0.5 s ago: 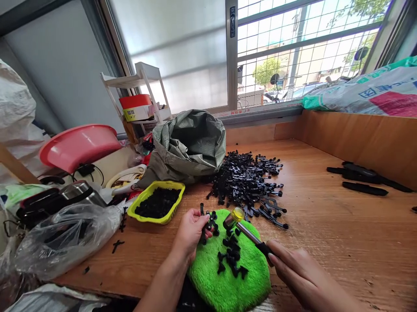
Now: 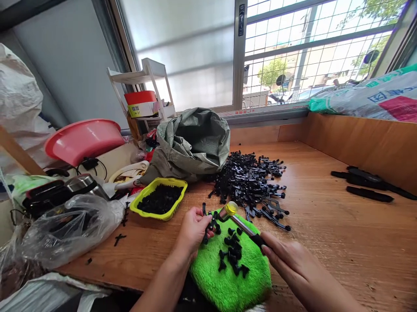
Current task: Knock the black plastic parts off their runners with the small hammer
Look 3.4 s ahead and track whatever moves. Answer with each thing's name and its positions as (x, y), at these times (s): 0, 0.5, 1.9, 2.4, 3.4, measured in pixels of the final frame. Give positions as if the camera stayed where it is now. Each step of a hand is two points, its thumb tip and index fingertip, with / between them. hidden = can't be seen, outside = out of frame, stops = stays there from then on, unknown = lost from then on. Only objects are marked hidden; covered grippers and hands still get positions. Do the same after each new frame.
small hammer with yellow head: (239, 223) (234, 221) (251, 237) (254, 233) (250, 223)
black plastic runner with parts: (205, 217) (204, 217) (213, 218) (217, 228) (219, 230)
left hand: (214, 213)/(204, 216) (214, 215)/(203, 217) (217, 221)/(212, 222) (218, 230)/(216, 232) (220, 233)/(216, 238)
right hand: (262, 245)/(252, 249) (257, 241)/(253, 249) (278, 261)/(268, 265) (280, 256)/(270, 261) (273, 244)/(264, 251)

